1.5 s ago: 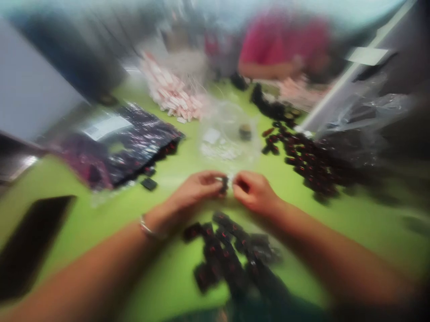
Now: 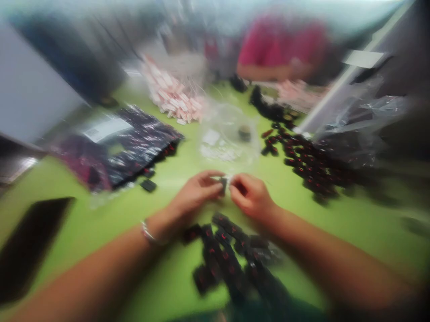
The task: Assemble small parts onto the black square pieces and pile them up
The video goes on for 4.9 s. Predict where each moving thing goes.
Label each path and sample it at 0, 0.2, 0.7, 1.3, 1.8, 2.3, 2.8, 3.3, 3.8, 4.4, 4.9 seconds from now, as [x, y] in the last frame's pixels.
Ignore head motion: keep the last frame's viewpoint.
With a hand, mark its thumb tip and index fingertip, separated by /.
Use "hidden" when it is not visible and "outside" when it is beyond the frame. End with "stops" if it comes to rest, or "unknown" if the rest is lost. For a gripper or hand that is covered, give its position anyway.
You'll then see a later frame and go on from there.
black square plastic piece: [224, 184] [222, 189] [224, 190] [221, 184] [225, 186] [225, 185] [212, 170] [213, 172] [219, 177] [212, 171] [211, 172]
left hand: [223, 187]/[225, 176] [225, 188]/[227, 185] [226, 190]/[227, 194] [223, 183]/[225, 177] [224, 187]/[229, 178] [225, 186]/[226, 180] [214, 168]/[212, 161] [215, 170]/[214, 163] [221, 178]/[222, 171] [214, 169]/[213, 163] [213, 169]/[212, 163]
right hand: [233, 187]/[233, 192] [236, 185]/[233, 190] [232, 190]/[228, 194] [237, 186]/[236, 193] [234, 190]/[231, 196] [230, 188]/[234, 190] [239, 178]/[238, 181] [229, 185]/[231, 188] [235, 178]/[234, 183] [229, 182]/[226, 182] [224, 184]/[228, 186]

